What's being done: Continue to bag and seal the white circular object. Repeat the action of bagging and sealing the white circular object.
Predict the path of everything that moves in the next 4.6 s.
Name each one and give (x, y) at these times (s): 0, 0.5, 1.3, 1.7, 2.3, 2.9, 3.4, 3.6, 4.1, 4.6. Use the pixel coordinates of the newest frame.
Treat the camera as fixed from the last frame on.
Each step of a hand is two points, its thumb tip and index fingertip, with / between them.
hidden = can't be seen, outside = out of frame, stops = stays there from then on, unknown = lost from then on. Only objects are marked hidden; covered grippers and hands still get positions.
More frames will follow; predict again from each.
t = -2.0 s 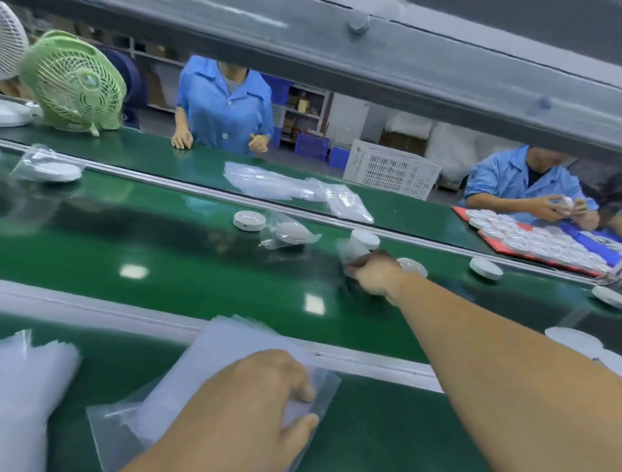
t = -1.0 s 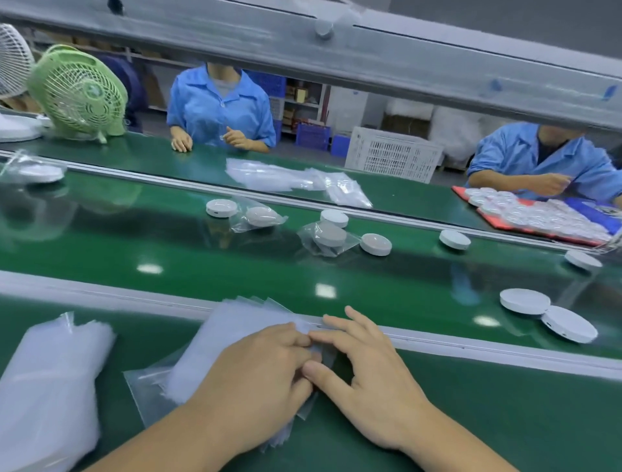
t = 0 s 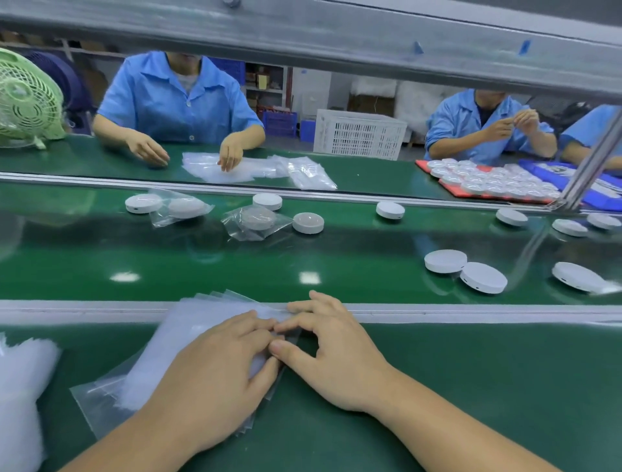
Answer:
white round device: (445, 261) (419, 261) (250, 338) (258, 322) (332, 221) (312, 223) (289, 224) (269, 226) stops
white round device: (483, 277) (483, 277) (483, 277) (483, 277) (483, 277) (483, 277) (483, 277) (302, 268) (272, 347) (269, 326)
clear plastic bag: (267, 336) (248, 327) (195, 344) (233, 295) (328, 216) (307, 221) (294, 221) (265, 224) stops
clear plastic bag: hidden hidden hidden hidden hidden hidden hidden (146, 290) (169, 348) (140, 340)
left hand: (281, 354)/(294, 330) (278, 353)/(280, 356) (312, 362)/(314, 318) (283, 317)/(285, 284) (286, 372)/(289, 364) (286, 365)/(291, 371) (292, 370)/(295, 369) (286, 361)/(291, 368) (270, 335)/(269, 334) (307, 382)/(310, 314)
right hand: (273, 345)/(272, 326) (398, 275)/(399, 240) (304, 342)/(306, 326) (307, 312)/(312, 304) (340, 237)/(344, 241) (317, 218)/(331, 222) (305, 222)/(317, 230) (305, 270)/(303, 260) (312, 351)/(288, 327) (318, 338)/(339, 311)

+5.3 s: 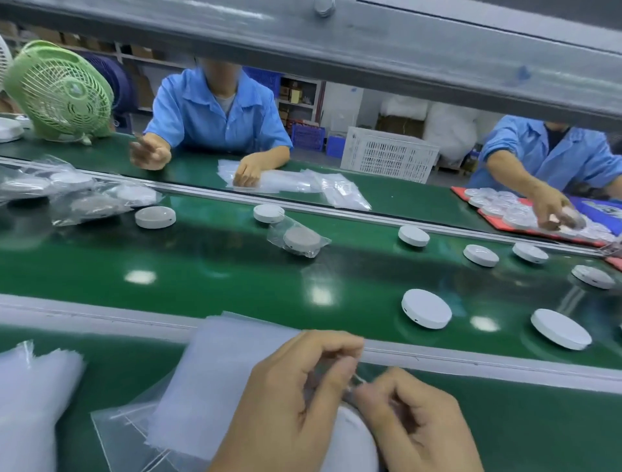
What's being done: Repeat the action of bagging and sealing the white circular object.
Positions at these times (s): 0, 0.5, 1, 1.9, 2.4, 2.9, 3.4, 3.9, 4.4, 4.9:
white round device: hidden (320, 252) (315, 220) stops
white round device: (427, 308) (427, 308) (368, 297) hidden (371, 248) (361, 229) stops
white round device: (561, 329) (561, 329) (561, 329) (561, 329) (561, 329) (436, 307) hidden (572, 441) hidden hidden
clear plastic bag: hidden (320, 261) (314, 223) stops
clear plastic bag: hidden hidden (250, 343) hidden (366, 245) (358, 231) stops
clear plastic bag: hidden hidden hidden hidden hidden (311, 360) (394, 443) (390, 447) outside outside

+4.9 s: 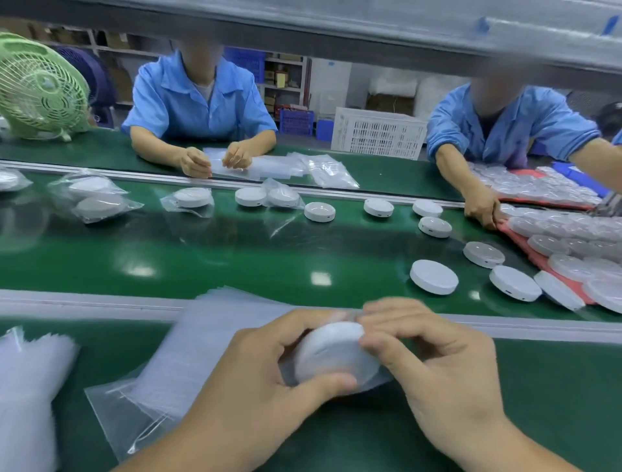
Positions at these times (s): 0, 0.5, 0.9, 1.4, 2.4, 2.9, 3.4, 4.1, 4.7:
white round device: (335, 355) (290, 303) (299, 207) (74, 169) stops
white round device: (433, 276) (433, 276) (433, 276) (372, 262) (327, 348) (360, 198) (223, 177) stops
white round device: (483, 254) (483, 254) (483, 254) (483, 254) (483, 254) (483, 254) (368, 245) (329, 301) (332, 309)
clear plastic bag: (335, 360) (302, 313) (303, 216) (79, 172) stops
clear plastic bag: hidden hidden hidden (267, 343) (317, 359) (356, 196) (220, 175) stops
clear plastic bag: hidden hidden hidden hidden hidden hidden (277, 336) (265, 341) (275, 355)
left hand: (358, 397)/(352, 321) (280, 273)/(295, 245) (290, 364)/(292, 375) (296, 376)/(292, 381) (339, 347)/(326, 309) unknown
right hand: (365, 338)/(366, 324) (289, 254)/(305, 268) (346, 202)/(341, 216) (356, 264)/(374, 278) (333, 345)/(325, 327) (400, 194)/(387, 204) (358, 216)/(373, 234) (354, 311)/(345, 309) (354, 321)/(349, 313)

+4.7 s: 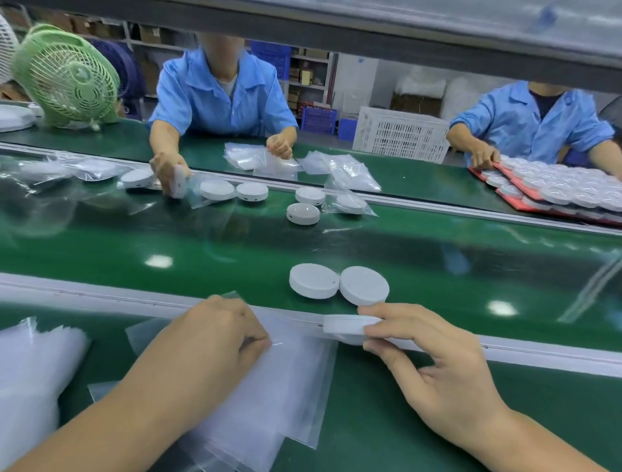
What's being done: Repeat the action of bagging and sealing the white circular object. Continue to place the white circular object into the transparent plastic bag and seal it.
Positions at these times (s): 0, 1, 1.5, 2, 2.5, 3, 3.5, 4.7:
white round device: (352, 328) (325, 333) (326, 243) (326, 207) stops
white round device: (314, 280) (314, 280) (314, 280) (246, 259) (352, 338) (325, 335) (377, 225) (261, 190)
white round device: (363, 285) (363, 285) (363, 285) (384, 319) (408, 358) (419, 359) (429, 360) (358, 373)
clear plastic bag: (287, 375) (327, 326) (347, 207) (162, 186) stops
clear plastic bag: hidden hidden hidden (263, 349) (283, 343) (317, 339) (360, 224) (266, 194)
clear plastic bag: hidden hidden hidden hidden hidden hidden (288, 356) (319, 372)
left hand: (262, 339)/(253, 346) (358, 364)/(337, 309) unknown
right hand: (373, 337)/(368, 328) (352, 370)/(344, 323) (369, 218)/(365, 219) (233, 284)/(235, 232) (360, 342)/(345, 320) (343, 332)/(321, 318) (384, 202)/(375, 218) (359, 377)/(368, 362)

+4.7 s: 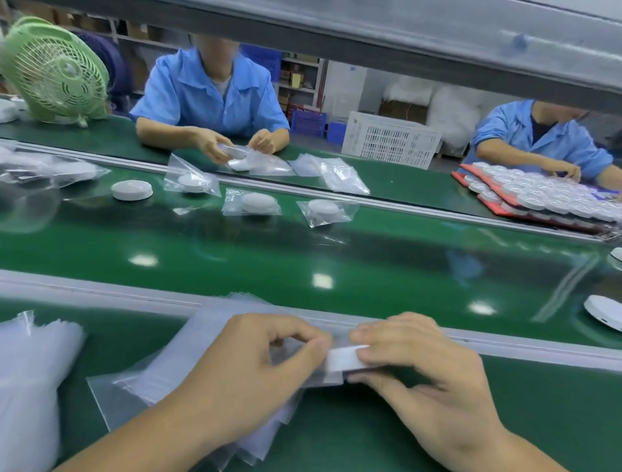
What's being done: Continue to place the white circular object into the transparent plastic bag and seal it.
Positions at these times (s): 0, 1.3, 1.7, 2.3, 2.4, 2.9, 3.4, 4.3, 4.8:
white round device: (350, 358) (361, 202) stops
white round device: (605, 312) (605, 312) (605, 312) (605, 312) (605, 312) (467, 295) (382, 363) (352, 361) (356, 346)
clear plastic bag: (316, 355) (361, 203) stops
clear plastic bag: hidden hidden hidden hidden hidden (289, 364) (288, 360) (321, 369) (352, 343)

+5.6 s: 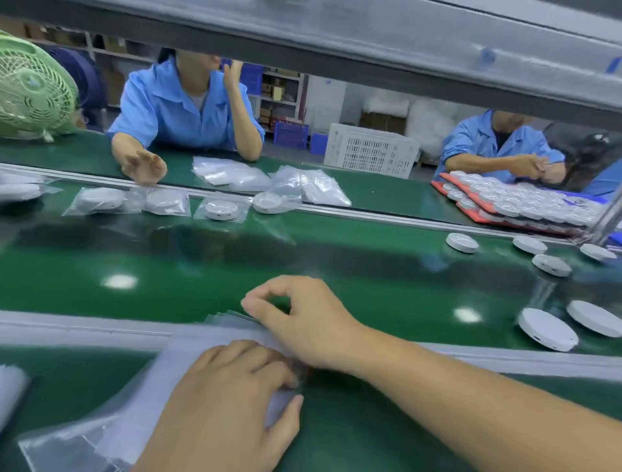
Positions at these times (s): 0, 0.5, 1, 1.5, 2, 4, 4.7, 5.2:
white round device: (547, 329) (547, 329) (547, 329) (460, 312) (304, 407) (313, 222) (284, 228) (284, 228)
white round device: (595, 319) (595, 319) (595, 319) (595, 319) (595, 319) hidden (369, 385) hidden
clear plastic bag: hidden (279, 379) (268, 380) (255, 387) (252, 381) (308, 225) (278, 233) (278, 233)
left hand: (298, 413)/(296, 402) (300, 416)/(299, 399) (302, 434)/(291, 425) (283, 361)/(283, 373) (287, 347)/(289, 371) (295, 380)/(306, 394) (297, 374)/(304, 363) unknown
right hand: (246, 299)/(245, 304) (301, 372)/(295, 363) (326, 347)/(319, 343) (454, 318)/(442, 300) (325, 397)/(318, 368) (324, 231)/(315, 230) (405, 356)/(366, 335) unknown

